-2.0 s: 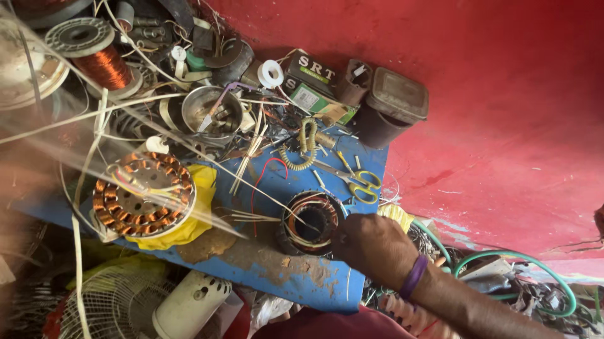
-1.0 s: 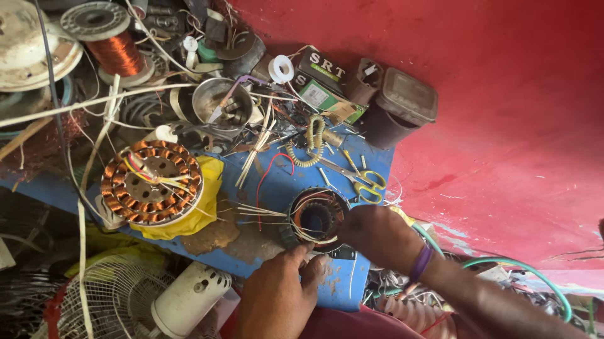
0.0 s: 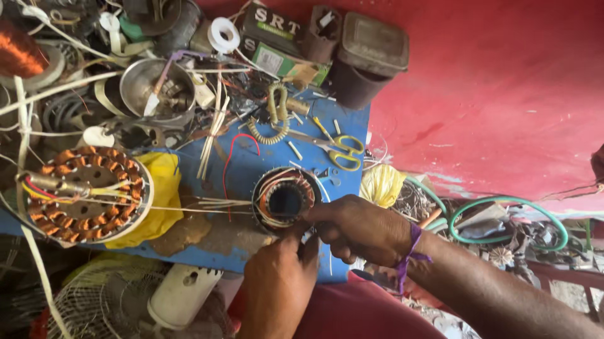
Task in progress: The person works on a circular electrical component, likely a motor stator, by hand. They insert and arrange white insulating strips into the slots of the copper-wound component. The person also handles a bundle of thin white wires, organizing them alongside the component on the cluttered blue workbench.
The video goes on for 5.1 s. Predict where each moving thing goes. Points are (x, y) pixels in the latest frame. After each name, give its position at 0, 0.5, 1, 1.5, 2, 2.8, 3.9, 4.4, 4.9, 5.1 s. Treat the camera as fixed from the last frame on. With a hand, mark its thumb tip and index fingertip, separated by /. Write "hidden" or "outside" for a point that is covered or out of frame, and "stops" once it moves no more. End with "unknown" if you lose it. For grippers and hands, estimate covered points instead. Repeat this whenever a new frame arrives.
small copper-wound stator: (286, 201) (295, 188) (295, 188) (295, 188) (295, 188) (273, 199) (272, 198) (275, 198) stops
thin white string: (203, 210) (205, 205) (214, 202) (188, 197) (412, 39) hidden hidden hidden hidden hidden
left hand: (317, 239)/(309, 228) (301, 205)/(307, 216) (332, 254)/(336, 233) (286, 189)/(307, 184) (276, 240)/(293, 235) (143, 303)/(112, 321) (256, 218)/(257, 209) (259, 210)/(260, 204) (283, 209)/(278, 201) (284, 204)/(281, 197)
right hand: (310, 214)/(309, 232) (327, 235)/(317, 228) (342, 195)/(317, 202) (322, 214)/(308, 210) (466, 16)/(378, 14) (301, 223)/(279, 210) (296, 209)/(274, 183) (307, 210)/(290, 179) (301, 206)/(304, 182) (305, 212)/(307, 174)

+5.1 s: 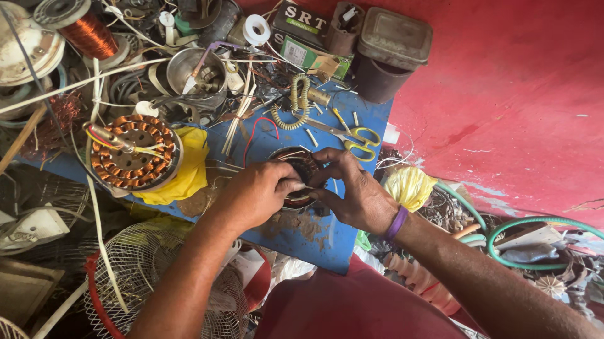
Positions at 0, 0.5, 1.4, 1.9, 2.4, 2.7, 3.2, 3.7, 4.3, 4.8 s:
left hand: (298, 185)/(297, 179) (306, 187)/(297, 183) (287, 187)/(288, 182) (287, 188)/(292, 184) (282, 187)/(286, 174) (291, 191)/(297, 181) (290, 175)/(287, 171) (298, 186)/(278, 149) stops
right hand: (316, 194)/(320, 159) (320, 190)/(322, 166) (316, 192)/(316, 175) (318, 192)/(318, 174) (312, 192)/(302, 169) (313, 188)/(312, 166) (313, 188)/(308, 167) (297, 185)/(290, 166) (292, 180)/(296, 176) (292, 182)/(295, 176)

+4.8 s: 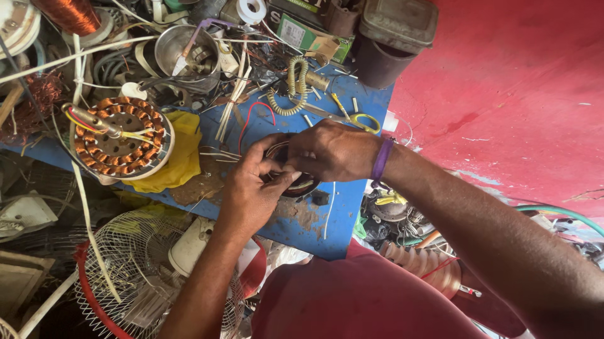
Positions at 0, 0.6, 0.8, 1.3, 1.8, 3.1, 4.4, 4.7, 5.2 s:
left hand: (297, 174)/(282, 135) (297, 172)/(288, 133) (295, 178)/(288, 136) (286, 190)/(286, 185) (279, 189)/(279, 188) (285, 189)/(285, 176) (278, 188)/(277, 179) (290, 192)/(283, 178) (292, 189)/(288, 180)
right hand: (293, 169)/(296, 163) (306, 158)/(299, 152) (321, 180)/(312, 167) (321, 186)/(306, 173) (326, 194)/(308, 178) (314, 191)/(302, 173) (316, 188)/(310, 147) (309, 188)/(304, 157) (315, 170)/(323, 140)

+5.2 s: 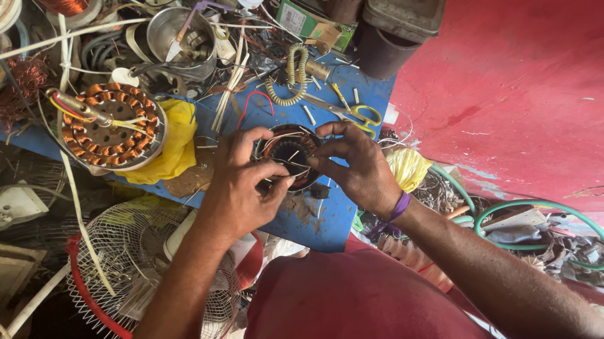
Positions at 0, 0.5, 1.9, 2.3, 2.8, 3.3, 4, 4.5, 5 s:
left hand: (289, 183)/(284, 175) (301, 179)/(297, 170) (301, 174)/(296, 167) (306, 168)/(299, 163) (303, 167)/(296, 160) (270, 169)/(270, 155) (291, 174)/(260, 114) (289, 179)/(254, 121) (289, 178)/(254, 125)
right hand: (313, 164)/(321, 134) (312, 166)/(329, 143) (308, 180)/(323, 138) (306, 180)/(326, 140) (308, 180)/(326, 150) (316, 178)/(333, 147) (309, 165)/(300, 134) (307, 167)/(318, 142) (304, 167)/(314, 146)

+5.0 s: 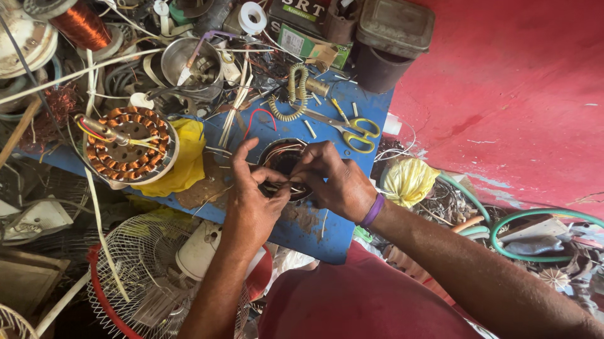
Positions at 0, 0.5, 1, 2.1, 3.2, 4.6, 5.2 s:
left hand: (287, 189)/(253, 141) (287, 189)/(260, 155) (285, 189)/(263, 164) (257, 178)/(252, 146) (236, 184)/(233, 153) (289, 195)/(285, 186) (289, 194)/(286, 182)
right hand: (300, 179)/(309, 159) (302, 174)/(318, 161) (300, 184)/(298, 158) (355, 153)/(356, 134) (296, 190)/(295, 176) (308, 190)/(291, 176) (297, 181)/(298, 175)

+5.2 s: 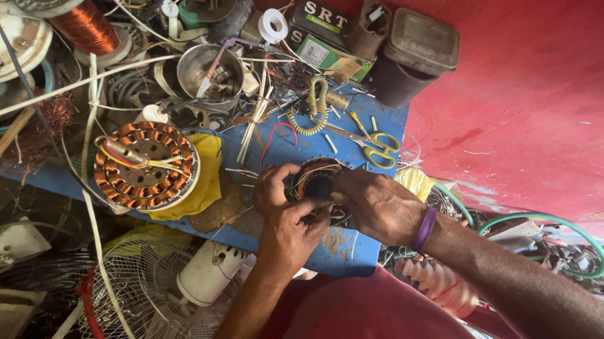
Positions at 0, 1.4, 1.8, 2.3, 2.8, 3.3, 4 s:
small copper-wound stator: (322, 190) (336, 184) (351, 182) (346, 182) (342, 184) (339, 183) (351, 182)
white sleeved lead wire: (355, 243) (355, 243) (355, 243) (355, 243) (391, 171) (398, 156) (397, 153)
left hand: (329, 215)/(327, 203) (312, 206)/(309, 174) (326, 172)/(323, 144) (334, 160)/(334, 150) (334, 156)/(329, 148) (330, 153)/(323, 146) (351, 153)/(345, 149)
right hand: (340, 202)/(339, 195) (362, 229)/(366, 208) (381, 198)/(382, 182) (431, 221)/(425, 205) (381, 216)/(374, 210) (392, 190)/(386, 186) (374, 173)/(369, 165)

